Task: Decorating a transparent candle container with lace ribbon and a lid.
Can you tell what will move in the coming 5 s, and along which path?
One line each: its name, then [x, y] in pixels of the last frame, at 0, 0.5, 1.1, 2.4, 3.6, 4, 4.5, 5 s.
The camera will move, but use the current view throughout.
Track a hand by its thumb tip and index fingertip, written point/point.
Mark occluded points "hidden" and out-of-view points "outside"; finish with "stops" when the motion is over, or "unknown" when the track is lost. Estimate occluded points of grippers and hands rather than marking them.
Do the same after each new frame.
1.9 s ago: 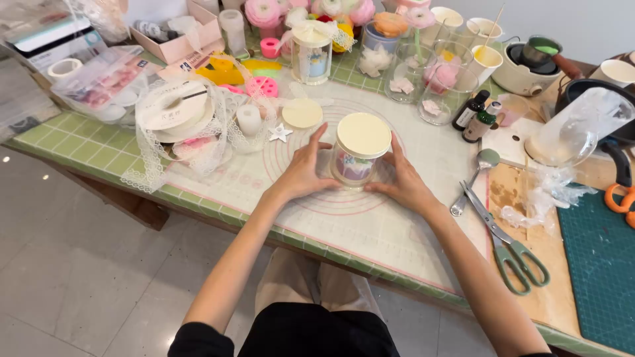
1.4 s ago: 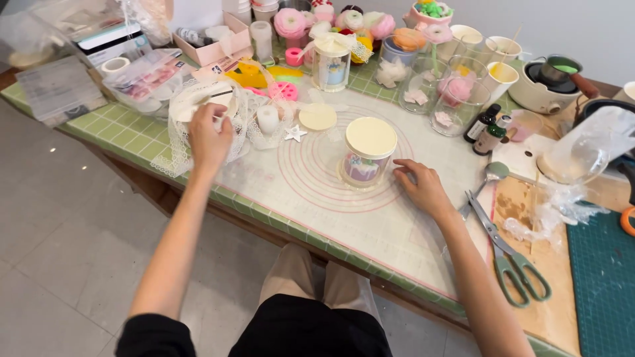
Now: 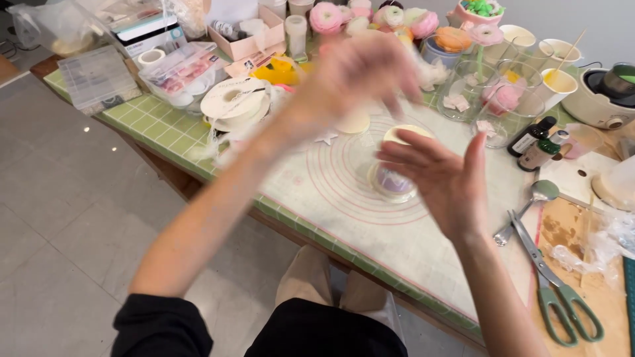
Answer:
white lace ribbon length: [213, 147] [302, 212] [378, 246] [360, 216] [349, 222] [354, 235] [362, 254] [454, 197]
white ribbon spool: [236, 102] [236, 102] [236, 102] [236, 102] [236, 102] [252, 105] [223, 54] [218, 56]
tangled loose white lace: [287, 100] [287, 100] [283, 109] [330, 122] [289, 68] [302, 76] stops
left hand: [404, 73]/[409, 84] [293, 147]/[299, 139] [225, 51]/[229, 40] [330, 122]/[324, 101] [270, 39]/[246, 0] [268, 91]/[258, 84] [223, 42]/[206, 30] [172, 18]/[193, 21]
right hand: [471, 147]/[411, 140] [509, 248]/[491, 270] [444, 246]/[426, 243] [367, 222]/[367, 217] [351, 231]/[360, 228] [304, 203]/[308, 180] [286, 191]/[289, 191] [496, 233]/[487, 234]

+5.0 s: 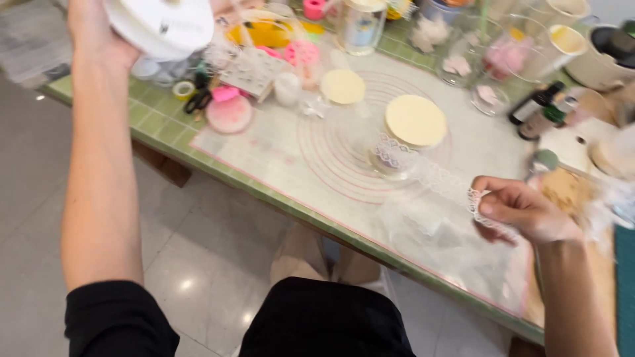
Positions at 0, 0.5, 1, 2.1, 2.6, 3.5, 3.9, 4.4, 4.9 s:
white lace ribbon length: [442, 180] [473, 200] [454, 231] [360, 291] [357, 237] [337, 254] [306, 267] [301, 257] [314, 263]
white ribbon spool: [164, 22] [214, 54] [223, 75] [212, 76] stops
green-handled scissors: [545, 249] [545, 249] [545, 249] [545, 249] [545, 249] [609, 213] [367, 217] [315, 195] [411, 209]
left hand: outside [205, 53]/[206, 30] [263, 123]/[251, 91] [296, 228]/[299, 229] [279, 190]/[268, 188] [274, 185]/[292, 183] [268, 204]/[284, 207] [268, 208]/[281, 212] [280, 199]/[293, 203]
right hand: [483, 214]/[473, 216] [531, 206]/[519, 205] [477, 214]/[460, 213] [497, 259]/[488, 262] [501, 267]/[488, 259] [624, 269]/[601, 268] [401, 221]/[394, 237] [336, 201]/[346, 205] [436, 230]/[455, 222]

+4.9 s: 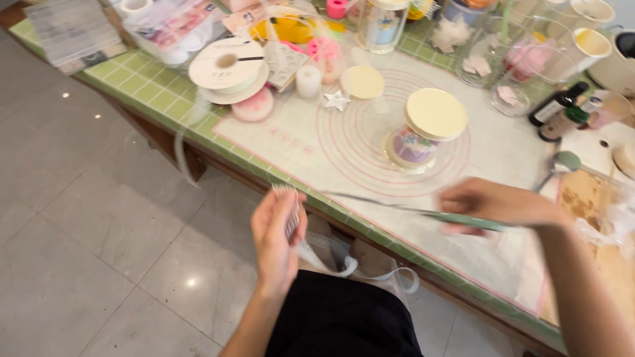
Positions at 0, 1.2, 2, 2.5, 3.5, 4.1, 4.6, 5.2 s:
white lace ribbon length: [322, 260] [470, 162] [514, 79] [438, 104] [432, 123] [406, 153] [435, 122] [429, 124]
green-handled scissors: [422, 212] hidden outside stops
left hand: [292, 194]/[304, 199] [181, 9]/[188, 21] [481, 86]/[492, 88] [402, 74]/[380, 82] [408, 95]/[394, 105] [384, 112]/[389, 113] [383, 86]/[372, 99] [389, 113]/[389, 108]
right hand: [447, 235]/[467, 228] [550, 217]/[533, 212] [551, 83]/[538, 99] [492, 124]/[486, 132] [460, 157]/[456, 166] [448, 171]/[449, 152] [509, 149]/[502, 163] [460, 161]/[464, 158]

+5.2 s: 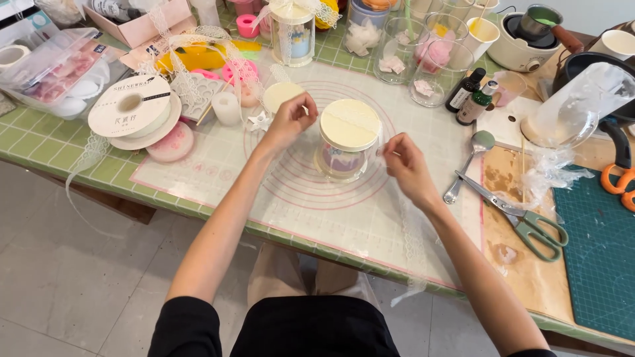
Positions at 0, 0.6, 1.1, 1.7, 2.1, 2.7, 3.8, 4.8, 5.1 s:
white lace ribbon length: [352, 124] [352, 126] [351, 124] [346, 159] [354, 109] [350, 108] [345, 122] [345, 116] [345, 114]
left hand: [315, 119]/[314, 114] [320, 120]/[322, 109] [314, 124]/[323, 109] [297, 150]/[295, 133] [318, 91]/[322, 98] [321, 102]/[314, 112] [315, 105]/[317, 102] [314, 106]/[318, 109] [311, 110]/[316, 108]
right hand: [387, 154]/[389, 150] [381, 149]/[381, 146] [380, 162]/[379, 128] [381, 177]/[384, 173] [401, 118]/[400, 131] [384, 129]/[382, 141] [331, 169]/[356, 109] [329, 180]/[382, 109] [330, 178]/[382, 109]

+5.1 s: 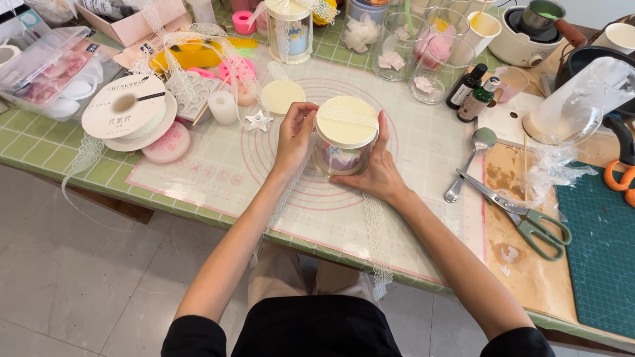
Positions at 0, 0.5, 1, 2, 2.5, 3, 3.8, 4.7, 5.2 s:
clear candle container with cream lid: [345, 137] [347, 135] [349, 137] [347, 137] [348, 139] [348, 135] [345, 138] [366, 114] [388, 110]
white lace ribbon length: [347, 117] [347, 119] [354, 122] [348, 157] [430, 164] [460, 126] [426, 221] stops
left hand: [313, 113]/[318, 110] [309, 114]/[320, 110] [311, 128]/[320, 113] [343, 184]/[313, 102] [333, 187]/[313, 104] [345, 181]/[313, 103] [342, 178]/[307, 106] [365, 165]/[330, 84] [380, 168]/[362, 108]
right hand: [333, 182]/[386, 111] [335, 180]/[391, 111] [336, 180]/[392, 112] [350, 182]/[380, 111] [444, 149]/[436, 147] [506, 51]/[500, 34] [381, 144]/[363, 147] [416, 118]/[362, 107] [431, 112]/[384, 99]

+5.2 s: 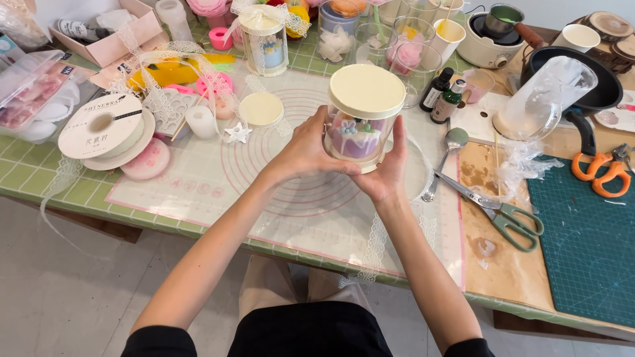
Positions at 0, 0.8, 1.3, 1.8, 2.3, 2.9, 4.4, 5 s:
clear candle container with cream lid: [361, 117] [382, 108] [416, 106] [441, 94] [374, 120] [374, 117] [381, 126] [388, 114]
white lace ribbon length: [377, 238] [377, 238] [377, 238] [364, 178] [337, 91] [333, 117] [368, 92] [349, 82]
left hand: [357, 173]/[336, 116] [388, 104]/[388, 48] [342, 90]/[334, 81] [367, 133]/[363, 138] [432, 12]/[419, 23] [419, 70]/[431, 61] [401, 79]/[391, 54] [357, 54]/[365, 50]
right hand: [401, 117]/[356, 106] [421, 109]/[376, 94] [456, 111]/[399, 95] [483, 104]/[427, 84] [421, 121]/[359, 109] [433, 114]/[363, 101] [404, 127]/[354, 112] [415, 116]/[368, 100]

